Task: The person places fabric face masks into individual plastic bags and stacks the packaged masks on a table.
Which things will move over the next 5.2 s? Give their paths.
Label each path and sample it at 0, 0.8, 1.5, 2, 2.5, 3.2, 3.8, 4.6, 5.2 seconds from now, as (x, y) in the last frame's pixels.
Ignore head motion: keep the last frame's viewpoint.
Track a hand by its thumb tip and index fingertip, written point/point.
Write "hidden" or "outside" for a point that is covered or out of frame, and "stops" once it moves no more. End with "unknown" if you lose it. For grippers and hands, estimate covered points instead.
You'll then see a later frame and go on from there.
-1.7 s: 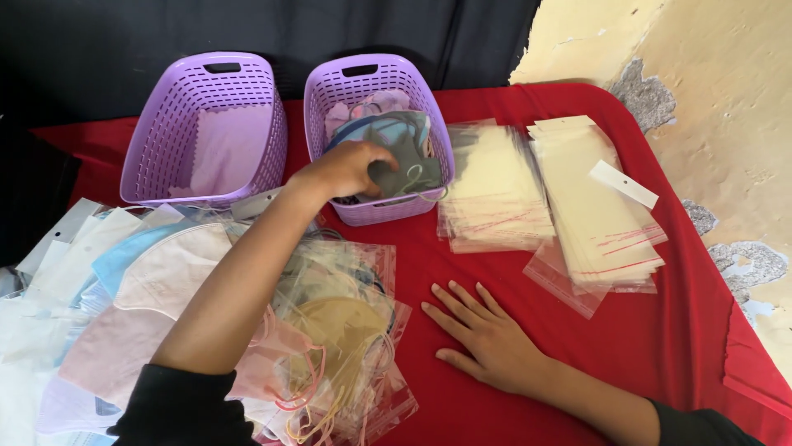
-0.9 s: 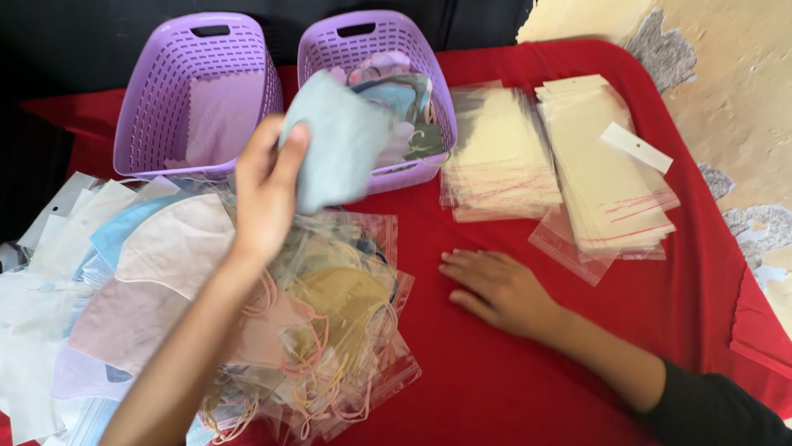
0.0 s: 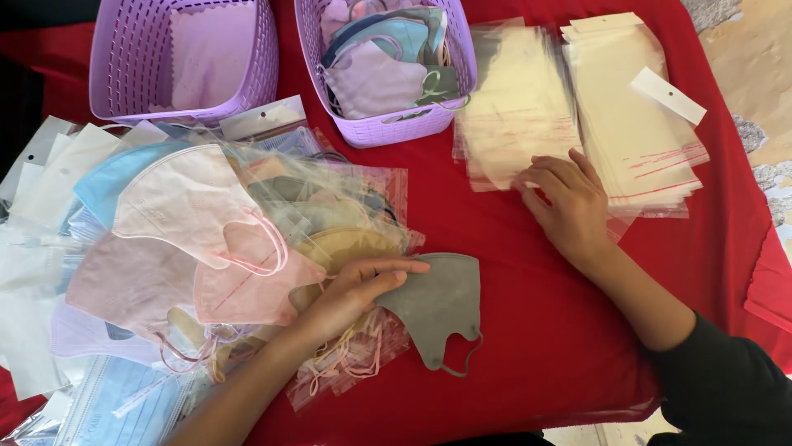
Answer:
gray fabric face mask: (439, 302) (439, 299) (432, 281) (428, 284) (436, 276) (445, 280) (536, 206) (494, 260) (453, 280)
clear plastic bag: (517, 142) (512, 148) (458, 234) (420, 235) (431, 248) (430, 242) (428, 226) (427, 271) (426, 274)
left hand: (402, 268)/(428, 263) (403, 271)/(427, 260) (401, 264)/(417, 255) (399, 267)/(414, 252) (325, 226)/(412, 244) (400, 262)/(402, 250) (388, 259)/(402, 256) (398, 268)/(406, 258) (411, 292)/(399, 238)
right hand: (522, 181)/(521, 178) (521, 189)/(530, 180) (481, 251)/(484, 256) (454, 273)/(469, 192) (472, 251)/(462, 239) (476, 252)/(477, 235) (573, 163)/(577, 159) (503, 213)/(499, 205) (478, 258)/(472, 220)

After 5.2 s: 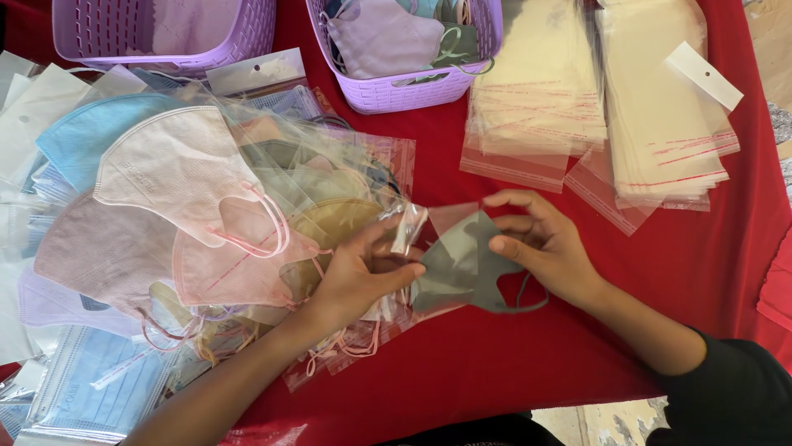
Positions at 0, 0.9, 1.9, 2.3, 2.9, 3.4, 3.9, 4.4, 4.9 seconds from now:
gray fabric face mask: (464, 265) (451, 258) (452, 250) (450, 252) (440, 256) (440, 251) (383, 209) (163, 177) (147, 182)
clear plastic bag: (436, 258) (443, 255) (446, 246) (450, 251) (447, 253) (449, 250) (397, 207) (181, 176) (174, 181)
left hand: (418, 275)/(408, 217) (417, 260)/(397, 204) (409, 255)/(403, 209) (421, 261)/(416, 219) (417, 265)/(410, 217) (411, 252)/(405, 226) (345, 209)/(337, 192) (112, 168)/(25, 127) (407, 37)/(414, 27)
right hand: (492, 243)/(488, 202) (484, 247)/(477, 219) (478, 236)/(475, 213) (484, 248)/(481, 222) (467, 249)/(468, 226) (463, 250)/(462, 229) (489, 236)/(482, 221) (471, 258)/(458, 223) (472, 258)/(457, 224)

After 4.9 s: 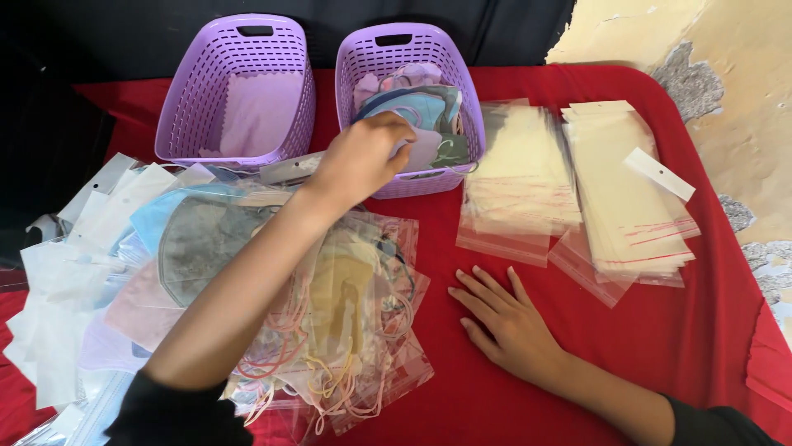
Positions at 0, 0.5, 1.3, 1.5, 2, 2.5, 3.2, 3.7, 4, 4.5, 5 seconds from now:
lavender fabric face mask: (418, 147) (415, 143) (403, 261) (408, 305) (409, 308) (403, 306) (404, 310) (410, 318) (451, 279) (432, 289) (432, 289)
clear plastic bag: hidden hidden hidden (507, 210) (499, 233) (471, 265) (449, 307) (448, 313) (430, 319) (427, 341) (427, 315)
left hand: (406, 147)/(411, 140) (411, 169)/(393, 166) (368, 248)/(382, 228) (388, 309)/(380, 249) (391, 308)/(415, 288) (380, 303)/(416, 297) (396, 315)/(408, 302) (412, 328)/(411, 318) (406, 314)/(402, 316) (405, 327)/(422, 305) (404, 307)/(417, 322)
right hand: (464, 322)/(450, 291) (467, 325)/(452, 295) (477, 285)/(467, 279) (497, 258)/(497, 241) (513, 259)/(499, 263) (502, 283)/(506, 289) (498, 309)/(509, 315) (466, 346)/(456, 272) (494, 291)/(493, 272) (485, 334)/(471, 273) (477, 356)/(463, 289)

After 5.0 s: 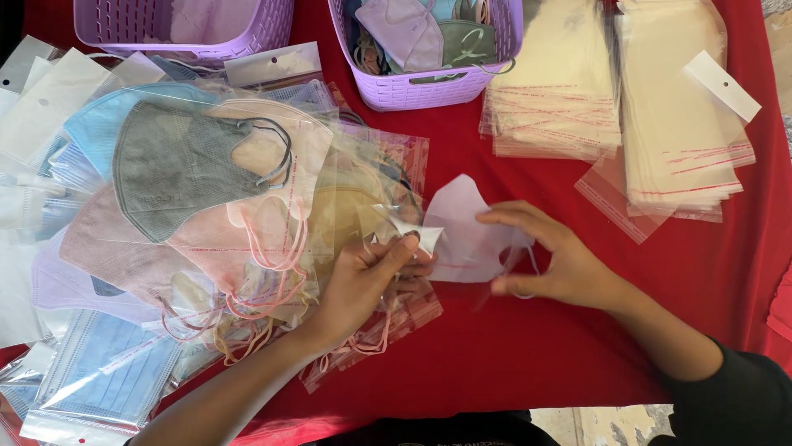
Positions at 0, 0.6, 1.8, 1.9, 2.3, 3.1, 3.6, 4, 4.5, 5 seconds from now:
lavender fabric face mask: (469, 230) (469, 230) (520, 196) (527, 188) (499, 229) (476, 252) (473, 257) (466, 263) (452, 279) (451, 273)
clear plastic bag: (443, 251) (453, 260) (440, 230) (442, 229) (439, 236) (454, 256) (460, 255) (457, 258) (455, 273) (460, 269)
left hand: (416, 242)/(429, 258) (437, 274)/(434, 245) (399, 238)/(405, 220) (401, 239)/(407, 221) (411, 245)/(418, 227) (421, 265)/(427, 234) (427, 268)/(434, 229) (435, 280)/(440, 239) (436, 290)/(441, 239) (441, 302)/(446, 248)
right hand: (494, 295)/(483, 221) (507, 227)/(495, 228) (553, 207)/(568, 172) (563, 198)/(583, 169) (536, 223)/(528, 200) (512, 241)/(503, 216) (501, 253)/(496, 230) (496, 260)/(493, 240) (473, 275)/(466, 253) (469, 276)/(468, 263)

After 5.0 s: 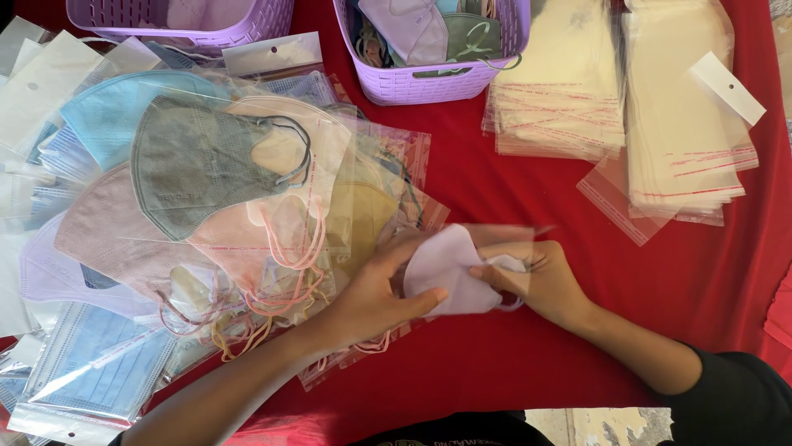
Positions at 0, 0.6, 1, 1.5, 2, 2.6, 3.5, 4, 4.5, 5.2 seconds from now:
lavender fabric face mask: (454, 271) (446, 277) (442, 261) (263, 176) (326, 196) stops
clear plastic bag: (460, 266) (461, 272) (458, 258) (276, 178) (342, 197) stops
lavender fabric face mask: (407, 26) (407, 26) (407, 26) (407, 26) (407, 26) (404, 39) (438, 228) (424, 260) (450, 257) (452, 237)
left hand: (442, 299)/(448, 245) (433, 285)/(442, 240) (418, 258)/(410, 248) (214, 173)/(188, 134) (413, 39)/(435, 45) (409, 25)/(433, 0) (434, 184)/(442, 170) (422, 255)/(418, 205) (425, 245)/(436, 210) (416, 240)/(449, 233)
right hand: (470, 274)/(469, 260) (465, 278)/(460, 257) (487, 264)/(485, 243) (508, 218)/(500, 187) (490, 234)/(479, 195) (489, 229)/(476, 198) (519, 194)/(512, 170) (562, 156)/(565, 126) (558, 158)/(574, 142) (569, 147)/(572, 139)

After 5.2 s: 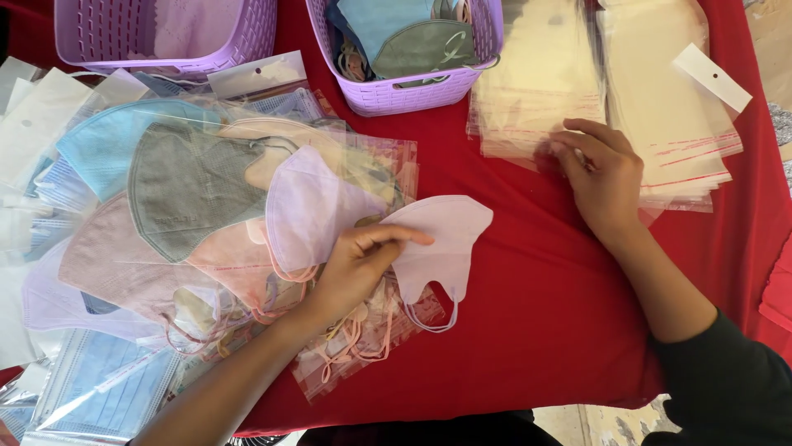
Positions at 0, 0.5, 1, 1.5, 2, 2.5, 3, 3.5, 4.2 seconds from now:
lavender fabric face mask: (438, 243) (427, 232) (425, 235) (430, 236) (432, 233) (534, 158) (576, 158) (572, 182) (532, 273)
clear plastic bag: (530, 124) (507, 157) (487, 254) (457, 241) (460, 244) (442, 256) (419, 239) (421, 220) (430, 226)
left hand: (403, 248)/(435, 239) (403, 230)/(423, 212) (361, 199)/(425, 211) (399, 216)/(410, 200) (391, 222)/(407, 203) (403, 233)/(405, 194) (403, 235)/(394, 187) (393, 230)/(351, 163) (406, 245)/(377, 172)
right hand: (552, 146)/(554, 138) (570, 166)/(548, 157) (520, 216)/(507, 212) (525, 193)/(489, 190) (509, 213)/(469, 218) (565, 168)/(561, 156) (607, 158)/(598, 132) (604, 182)/(597, 143) (508, 233)/(494, 220)

